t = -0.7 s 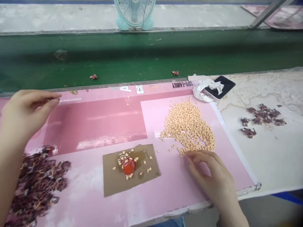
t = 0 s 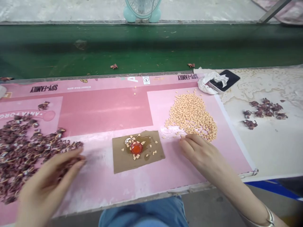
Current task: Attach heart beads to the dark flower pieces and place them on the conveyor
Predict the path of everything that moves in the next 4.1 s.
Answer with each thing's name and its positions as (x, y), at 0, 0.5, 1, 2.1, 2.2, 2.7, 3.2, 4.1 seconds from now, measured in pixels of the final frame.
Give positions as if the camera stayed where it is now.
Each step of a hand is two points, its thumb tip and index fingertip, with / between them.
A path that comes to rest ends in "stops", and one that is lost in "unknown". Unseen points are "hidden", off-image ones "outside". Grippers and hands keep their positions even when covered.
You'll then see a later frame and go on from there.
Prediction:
dark flower piece: hidden hidden hidden hidden hidden (125, 208) (118, 189) (114, 176)
beige heart bead: hidden hidden hidden hidden hidden (146, 200) (137, 183) (135, 173)
left hand: (87, 162)/(89, 154) (120, 174)/(127, 173) (118, 175)/(126, 174) (130, 192)/(140, 193) (138, 197)/(147, 200) (144, 198)/(144, 205) (131, 176)/(135, 187) (128, 172)/(132, 176)
right hand: (187, 146)/(182, 154) (185, 156)/(192, 163) (179, 205)/(174, 207) (170, 204)/(167, 211) outside (150, 199)/(150, 222) (144, 183)/(139, 197) (142, 170)/(138, 182)

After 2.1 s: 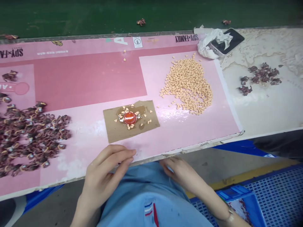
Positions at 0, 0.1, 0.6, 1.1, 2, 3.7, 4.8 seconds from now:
dark flower piece: hidden hidden (130, 155) (125, 153) (128, 153) (139, 152) outside
beige heart bead: hidden hidden (140, 156) (131, 144) (128, 136) (122, 138) hidden
left hand: (126, 155)/(135, 154) (133, 158)/(142, 158) (138, 153)/(139, 162) (125, 140)/(129, 149) (121, 138)/(125, 139) (117, 153)/(124, 148) (73, 31)/(77, 34)
right hand: (165, 165)/(162, 171) (167, 180)/(167, 189) (145, 155)/(144, 172) (138, 144)/(132, 153) (136, 133)/(131, 141) (132, 142)/(119, 149) (188, 114)/(186, 112)

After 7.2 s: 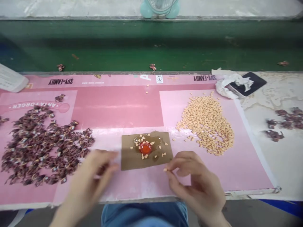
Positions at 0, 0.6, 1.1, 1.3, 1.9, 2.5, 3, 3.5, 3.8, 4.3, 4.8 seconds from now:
dark flower piece: hidden hidden (109, 177) (100, 169) (114, 167) (118, 179) (121, 177) (123, 174) (123, 167) (114, 168) (119, 180)
beige heart bead: (165, 170) (143, 175) hidden hidden hidden (136, 175) (136, 175) (141, 172) (151, 151) (152, 150) (138, 187)
left hand: (112, 158)/(115, 154) (138, 172)/(141, 183) (119, 174)/(125, 180) (102, 168)/(114, 167) (118, 168)/(126, 165) (129, 173)/(134, 181) (129, 172)/(135, 180) (133, 172)/(139, 176) (133, 174)/(138, 162) (123, 174)/(133, 167) (127, 178)/(135, 196)
right hand: (173, 165)/(178, 178) (148, 171)/(156, 180) (163, 169)/(161, 176) (169, 163)/(164, 164) (145, 167)/(139, 164) (141, 170)/(134, 173) (142, 168)/(136, 173) (147, 165)/(144, 170) (156, 149)/(153, 152) (157, 149)/(153, 152) (144, 174)/(138, 188)

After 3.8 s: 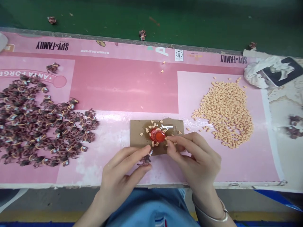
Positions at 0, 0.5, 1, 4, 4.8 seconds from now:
dark flower piece: (146, 158) (137, 161) (148, 177) outside outside
dark flower piece: (52, 20) (52, 20) (52, 20) (132, 28) hidden
beige heart bead: (166, 139) (166, 138) (157, 179) hidden hidden
left hand: (147, 163)/(153, 151) (136, 163)/(146, 155) (144, 168)/(149, 186) (137, 30)/(133, 26) (118, 59)/(119, 53)
right hand: (172, 137)/(169, 140) (172, 137)/(168, 140) (163, 165)/(157, 180) unknown

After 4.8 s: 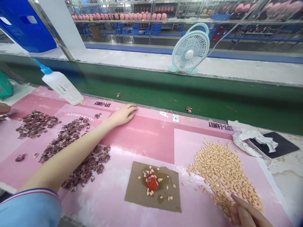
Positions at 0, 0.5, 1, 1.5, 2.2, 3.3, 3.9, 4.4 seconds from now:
dark flower piece: (118, 95) (118, 95) (134, 96) (136, 117) (151, 224) (136, 216) (133, 202) (124, 185)
beige heart bead: hidden hidden hidden hidden outside (148, 217) (146, 203) (160, 185)
left hand: (137, 114)/(139, 110) (112, 128)/(118, 126) (136, 97)/(134, 95) (139, 94)/(136, 98) outside (143, 213)/(147, 224) (140, 203)/(144, 205) (125, 198)/(132, 185)

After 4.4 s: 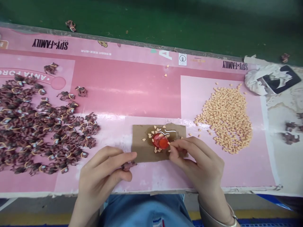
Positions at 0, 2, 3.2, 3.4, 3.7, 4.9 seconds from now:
dark flower piece: (128, 165) (148, 30) (201, 31) stops
beige heart bead: hidden hidden hidden (202, 190) (175, 180) (169, 144)
left hand: (132, 171)/(137, 155) (151, 24)/(146, 29) (129, 128)/(135, 123) (167, 172)/(182, 182) (171, 178)/(177, 189) (134, 164)/(128, 143)
right hand: (175, 142)/(172, 148) (213, 127)/(226, 105) (222, 160)/(216, 160) (211, 180)/(208, 185) (184, 179)/(178, 183) (176, 144)/(169, 148)

